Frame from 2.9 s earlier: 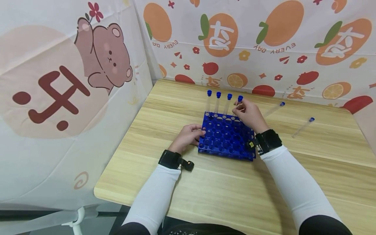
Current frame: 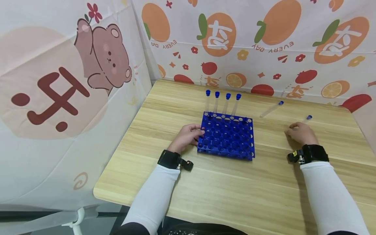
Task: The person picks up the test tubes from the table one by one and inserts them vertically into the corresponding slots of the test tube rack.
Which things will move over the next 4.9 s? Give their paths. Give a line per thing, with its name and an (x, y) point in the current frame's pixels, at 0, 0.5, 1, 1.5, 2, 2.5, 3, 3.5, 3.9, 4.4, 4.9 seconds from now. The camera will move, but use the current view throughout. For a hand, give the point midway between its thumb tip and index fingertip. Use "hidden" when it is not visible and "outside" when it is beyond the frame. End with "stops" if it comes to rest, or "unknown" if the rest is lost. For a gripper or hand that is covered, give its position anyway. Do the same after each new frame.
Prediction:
clear test tube with blue cap: (302, 124) (289, 126) (280, 120) (283, 117) (284, 118) (282, 117) (276, 120) (276, 120) (277, 114) (264, 105) (252, 106)
right hand: (279, 129) (271, 133) (268, 134) (270, 126) (268, 124) (266, 121) (261, 123) (261, 120) (266, 109) (253, 99) (241, 102)

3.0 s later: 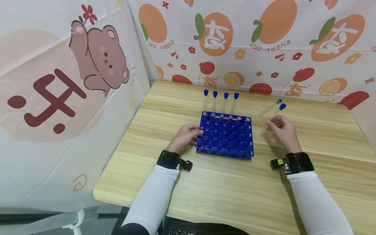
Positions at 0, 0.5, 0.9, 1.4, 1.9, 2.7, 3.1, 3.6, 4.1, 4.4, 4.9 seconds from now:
clear test tube with blue cap: (274, 118) (274, 119) (275, 112) (262, 104) (249, 105) (244, 109) stops
right hand: (260, 121) (259, 118) (264, 107) (251, 98) (239, 101) (234, 107) stops

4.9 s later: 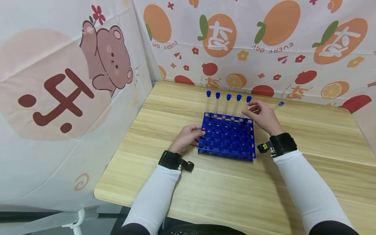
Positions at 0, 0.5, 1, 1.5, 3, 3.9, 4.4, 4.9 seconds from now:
clear test tube with blue cap: (275, 108) (275, 108) (275, 108) (274, 108) (268, 119) (269, 102) (265, 103) (260, 107)
right hand: (236, 107) (255, 97) (254, 106) (252, 113) (262, 120) (257, 104) (255, 99) (251, 102)

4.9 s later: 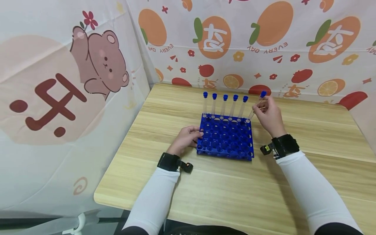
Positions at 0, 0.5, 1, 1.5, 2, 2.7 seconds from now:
right hand: (247, 102) (245, 105) (243, 107) (243, 107) (244, 108) (250, 112)

